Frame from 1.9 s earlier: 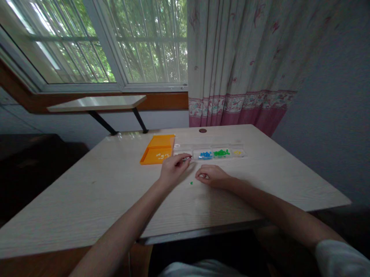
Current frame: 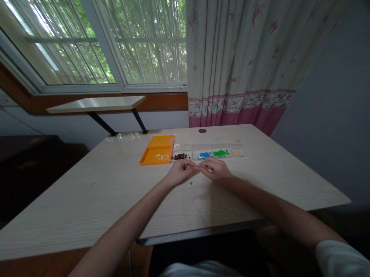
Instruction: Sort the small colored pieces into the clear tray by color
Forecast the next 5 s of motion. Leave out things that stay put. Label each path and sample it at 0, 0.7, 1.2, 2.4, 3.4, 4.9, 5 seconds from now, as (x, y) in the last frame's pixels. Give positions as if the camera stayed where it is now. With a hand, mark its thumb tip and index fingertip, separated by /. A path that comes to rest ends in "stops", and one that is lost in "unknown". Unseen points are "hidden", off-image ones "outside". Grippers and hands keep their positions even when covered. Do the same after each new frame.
small green piece: (191, 183) (192, 183) hidden hidden (201, 168) hidden hidden
left hand: (198, 168)/(197, 171) (192, 189)/(188, 186) (194, 187)/(190, 185) (194, 172)/(196, 171) (194, 176)/(194, 175) (195, 168)/(194, 169) (196, 165)/(194, 168)
right hand: (201, 169)/(199, 168) (210, 159)/(208, 159) (210, 160)/(209, 160) (216, 158)/(214, 158) (204, 169)/(203, 168) (222, 150)/(221, 149) (217, 153)/(215, 152)

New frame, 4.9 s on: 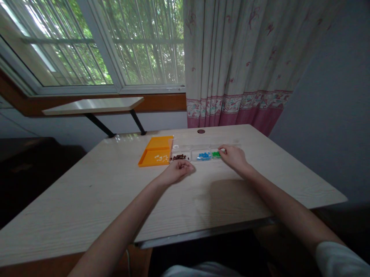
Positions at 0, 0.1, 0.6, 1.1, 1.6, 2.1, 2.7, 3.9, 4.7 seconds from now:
left hand: (194, 169)/(193, 170) (195, 166)/(193, 169) (198, 167)/(197, 170) (191, 170)/(193, 170) (190, 170)/(192, 171) (197, 174)/(199, 174) (198, 170)/(198, 169) (186, 161)/(186, 160) (164, 154)/(163, 154)
right hand: (220, 151)/(219, 150) (216, 153)/(214, 152) (200, 169)/(198, 168) (200, 169)/(200, 170) (217, 181)/(213, 179) (203, 171)/(204, 172) (199, 168)/(200, 172) (198, 183)/(195, 183) (201, 182)/(200, 182)

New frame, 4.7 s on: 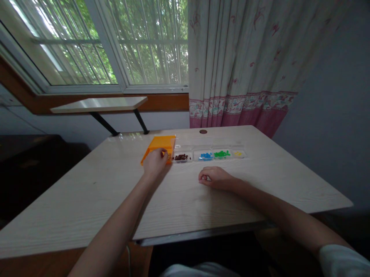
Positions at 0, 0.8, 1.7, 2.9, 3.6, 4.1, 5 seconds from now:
left hand: (166, 153)/(166, 153) (197, 169)/(197, 168) (196, 168)/(197, 167) (176, 153)/(176, 153) (151, 150)/(150, 150) (142, 155)/(142, 154) (145, 148)/(144, 148)
right hand: (202, 182)/(201, 182) (199, 166)/(200, 170) (199, 166)/(200, 169) (198, 175)/(201, 177) (199, 175)/(201, 177) (192, 178)/(191, 180) (169, 162)/(166, 163)

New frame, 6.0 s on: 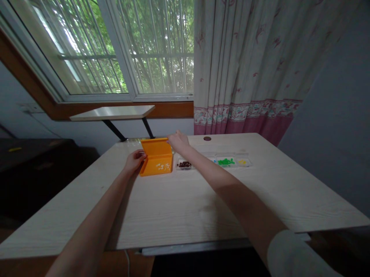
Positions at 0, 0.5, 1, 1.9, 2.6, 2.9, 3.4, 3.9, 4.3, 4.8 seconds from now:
left hand: (148, 156)/(146, 152) (137, 156)/(138, 154) (143, 175)/(145, 171) (144, 173)/(146, 171) (170, 172)/(171, 166) (168, 171)/(171, 167) (170, 169)/(171, 159) (173, 173)/(177, 166) stops
right hand: (168, 142)/(170, 141) (167, 151)/(165, 150) (166, 170)/(166, 170) (166, 169)/(166, 168) (194, 148)/(193, 146) (192, 147)/(191, 148) (189, 155)/(189, 152) (193, 169)/(190, 167) stops

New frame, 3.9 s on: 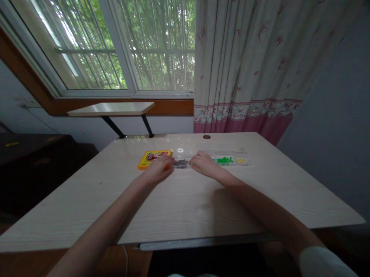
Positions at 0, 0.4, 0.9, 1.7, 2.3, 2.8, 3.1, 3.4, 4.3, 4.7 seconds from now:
left hand: (172, 170)/(176, 163) (173, 170)/(176, 165) (172, 169)/(175, 165) (185, 151)/(190, 144) (193, 166)/(199, 160) (194, 169)/(199, 164) (194, 169)/(199, 165) (193, 170)/(199, 166) (195, 168)/(198, 165) (205, 154)/(208, 148)
right hand: (192, 166)/(189, 164) (192, 167)/(189, 165) (190, 167)/(189, 165) (217, 146)/(213, 143) (217, 163)/(214, 162) (215, 167)/(212, 164) (215, 167)/(213, 165) (215, 168)/(212, 166) (217, 165)/(214, 162) (235, 149)/(231, 143)

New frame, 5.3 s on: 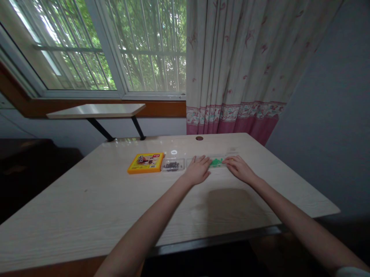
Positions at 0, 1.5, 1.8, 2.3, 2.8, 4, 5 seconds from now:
orange hinged plastic case: (146, 163) (146, 163) (146, 163) (146, 163) (146, 163) (147, 163) (162, 151)
left hand: (209, 173)/(213, 161) (232, 167)/(232, 159) (230, 169)/(233, 162) (230, 169)/(232, 163) (227, 169)/(230, 159) (140, 164)/(134, 170) (151, 158)/(147, 156)
right hand: (228, 165)/(222, 162) (244, 159)/(240, 157) (244, 164)/(240, 160) (242, 165)/(239, 162) (241, 165)/(239, 160) (157, 168)/(157, 166) (175, 152)/(179, 147)

